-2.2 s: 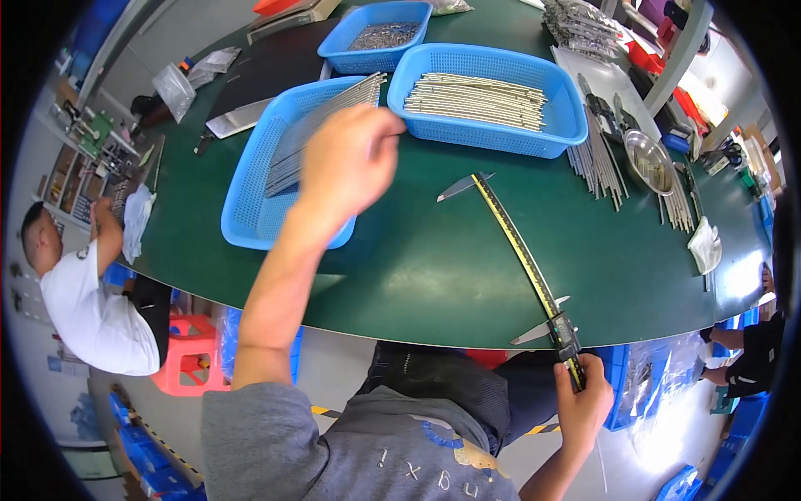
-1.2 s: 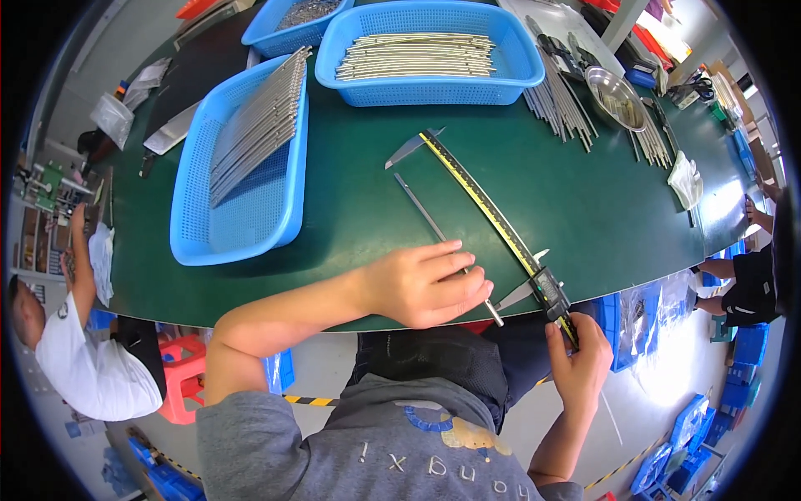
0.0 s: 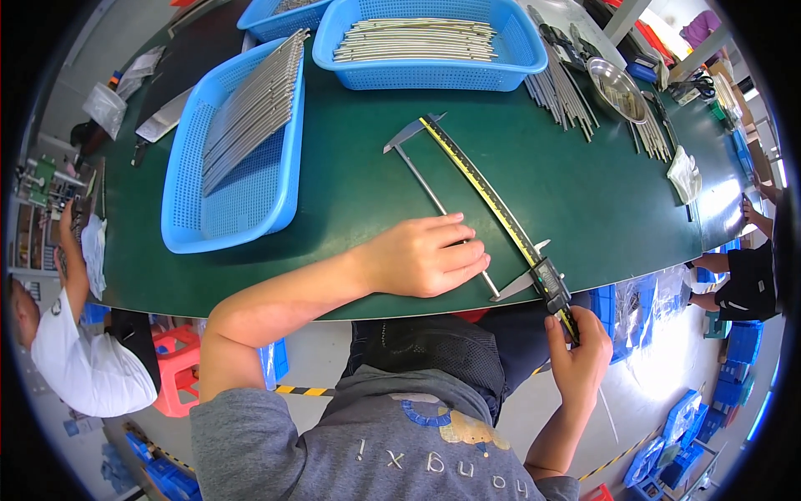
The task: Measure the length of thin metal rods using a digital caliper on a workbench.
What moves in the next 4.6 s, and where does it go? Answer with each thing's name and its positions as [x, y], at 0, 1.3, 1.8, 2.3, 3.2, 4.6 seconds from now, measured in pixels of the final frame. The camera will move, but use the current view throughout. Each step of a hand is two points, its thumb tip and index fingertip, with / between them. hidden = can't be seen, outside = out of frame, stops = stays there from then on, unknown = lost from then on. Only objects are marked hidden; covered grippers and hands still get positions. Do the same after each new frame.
digital caliper: [514, 233] [504, 233] [497, 233] [497, 234] [481, 226] [510, 235]
thin metal rod: [449, 220] [438, 219] [433, 222] [438, 223] [415, 41] hidden
left hand: [464, 266]/[482, 259] [448, 257]/[472, 251] [440, 250]/[466, 248] [440, 251]/[467, 243] [408, 52]/[407, 49] [473, 275]/[484, 272]
right hand: [550, 318]/[567, 314] [543, 331]/[563, 318] [532, 327]/[554, 323] [527, 330]/[556, 321] [513, 306]/[530, 306] [546, 317]/[565, 314]

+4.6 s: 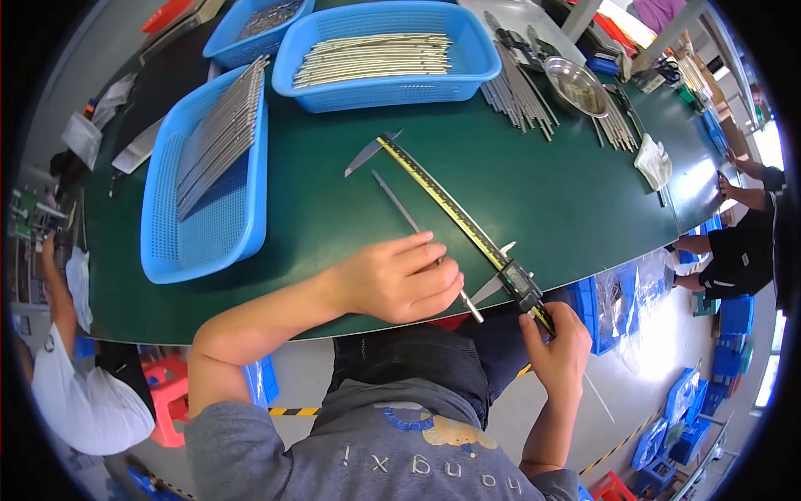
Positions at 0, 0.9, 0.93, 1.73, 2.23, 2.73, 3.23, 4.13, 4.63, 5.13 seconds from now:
digital caliper: [481, 240] [486, 236] [486, 237] [475, 240] [469, 237] [470, 240] [469, 238] [470, 226] [449, 229] [472, 227]
thin metal rod: [429, 245] [417, 230] [419, 232] [412, 232] [407, 233] [409, 233] [413, 73] hidden hidden hidden
thin metal rod: hidden hidden hidden hidden hidden hidden hidden hidden [262, 184] [418, 228]
left hand: [444, 282]/[453, 278] [435, 271]/[442, 265] [432, 272]/[442, 265] unknown
right hand: [523, 317]/[542, 312] [529, 323]/[547, 317] [530, 323]/[548, 316] [526, 329]/[542, 318] [515, 325]/[539, 320] [510, 324]/[535, 317] [511, 321]/[530, 316] [477, 287]/[512, 280] [486, 301]/[514, 290] [516, 309]/[544, 294]

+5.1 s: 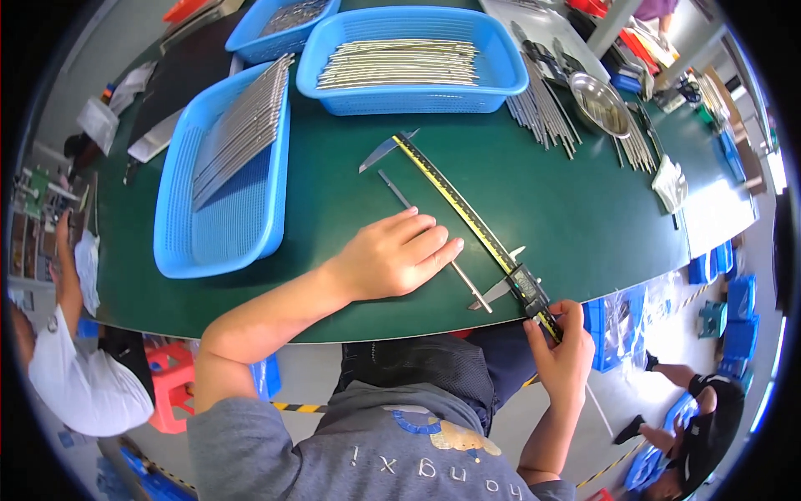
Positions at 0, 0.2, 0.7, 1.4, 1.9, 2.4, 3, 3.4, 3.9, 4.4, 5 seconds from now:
thin metal rod: [437, 239] [429, 231] [430, 235] [426, 235] [423, 236] [430, 201] hidden hidden hidden hidden hidden
thin metal rod: hidden hidden hidden hidden hidden hidden hidden [231, 156] [428, 255] [422, 238] [423, 237]
left hand: [434, 255]/[455, 241] [434, 249]/[448, 236] [430, 251]/[448, 240] [420, 243]/[442, 236] [413, 242]/[443, 229] [432, 207]/[446, 198] [392, 118]/[391, 102] [256, 153]/[253, 146] [444, 288]/[457, 286] [438, 275]/[448, 270] [437, 275]/[450, 269]
right hand: [527, 324]/[555, 312] [531, 325]/[557, 313] [536, 331]/[560, 317] [532, 336]/[553, 328] [524, 334]/[544, 333] [525, 328]/[546, 323] stops

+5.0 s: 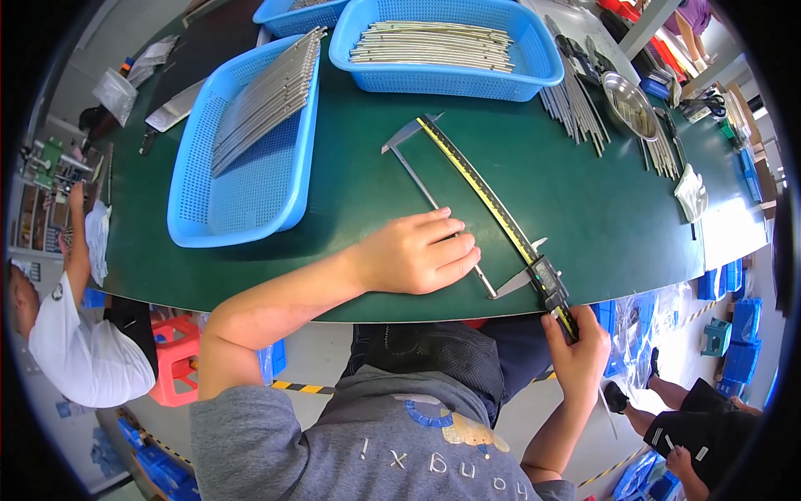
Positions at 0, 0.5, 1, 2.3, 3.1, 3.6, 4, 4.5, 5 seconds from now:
digital caliper: [512, 230] [507, 230] [506, 233] [494, 231] [493, 234] [511, 228] [506, 224] [503, 228] [516, 249]
thin metal rod: [446, 219] [441, 215] [440, 219] [435, 220] [561, 97] hidden hidden hidden hidden
thin metal rod: hidden hidden hidden hidden hidden hidden hidden [256, 126] [338, 133]
left hand: [458, 259]/[472, 254] [445, 252]/[467, 247] [444, 249]/[465, 245] [435, 238]/[458, 233] [563, 111]/[563, 110] [331, 42]/[329, 33] [285, 120]/[286, 110] [280, 125]/[279, 112] [362, 157]/[386, 141]
right hand: [545, 319]/[567, 316] [546, 324]/[563, 317] [539, 325]/[562, 325] [527, 323]/[553, 331] [523, 308]/[546, 320] [544, 312]/[567, 320] [544, 316]/[571, 326] [544, 314]/[565, 322] [544, 335]/[565, 329]

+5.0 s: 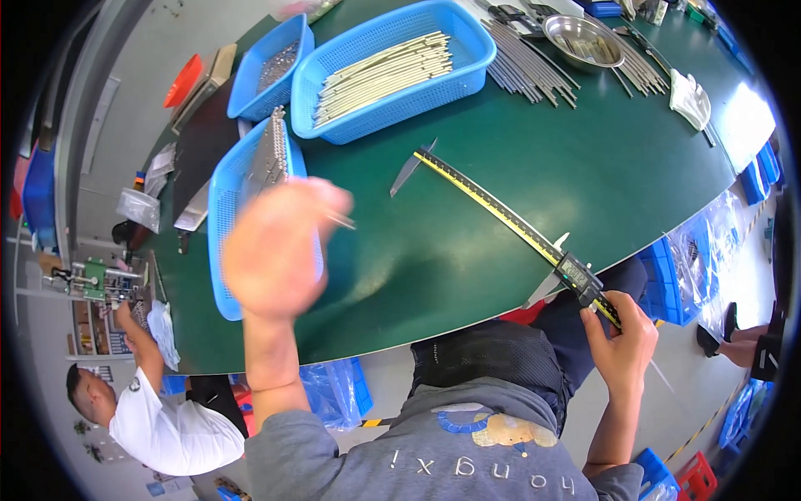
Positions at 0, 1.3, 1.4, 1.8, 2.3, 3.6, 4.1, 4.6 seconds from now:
digital caliper: [531, 235] [553, 238] [551, 236] [539, 234] [527, 237] [540, 228] [537, 218] [539, 225]
thin metal rod: [300, 204] [477, 242] [478, 241] [467, 233] [462, 239] [391, 88] hidden hidden
thin metal rod: hidden hidden hidden hidden hidden hidden [265, 202] [316, 183]
left hand: [330, 214]/[338, 196] [514, 303]/[529, 293] [510, 298]/[530, 288] [499, 287]/[522, 278] [492, 283]/[516, 267] [432, 68]/[431, 70] [285, 193]/[279, 185] [343, 198]/[345, 179]
right hand: [585, 313]/[605, 300] [598, 324]/[618, 312] [596, 324]/[617, 312] [588, 325]/[609, 313] [576, 324]/[600, 323] [587, 312]/[607, 306] [595, 303]/[613, 298] [591, 307]/[610, 299]

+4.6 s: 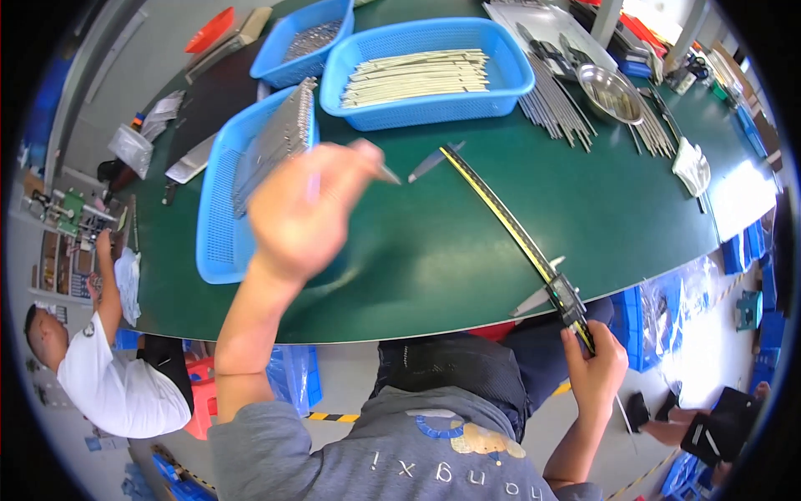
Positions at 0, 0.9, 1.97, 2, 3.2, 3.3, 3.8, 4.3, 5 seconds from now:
digital caliper: [532, 250] hidden [520, 251] [521, 252] [513, 243] [521, 243] [529, 250] [500, 244] [526, 261]
thin metal rod: [344, 160] [470, 244] [460, 242] [461, 241] [429, 62] [431, 60] hidden hidden hidden
left hand: [366, 182]/[376, 163] [490, 298]/[509, 288] [476, 283]/[498, 278] [476, 283]/[498, 278] [424, 57]/[428, 54] [422, 60]/[426, 60] [288, 144]/[285, 133] [242, 171]/[236, 164] [482, 286]/[496, 283]

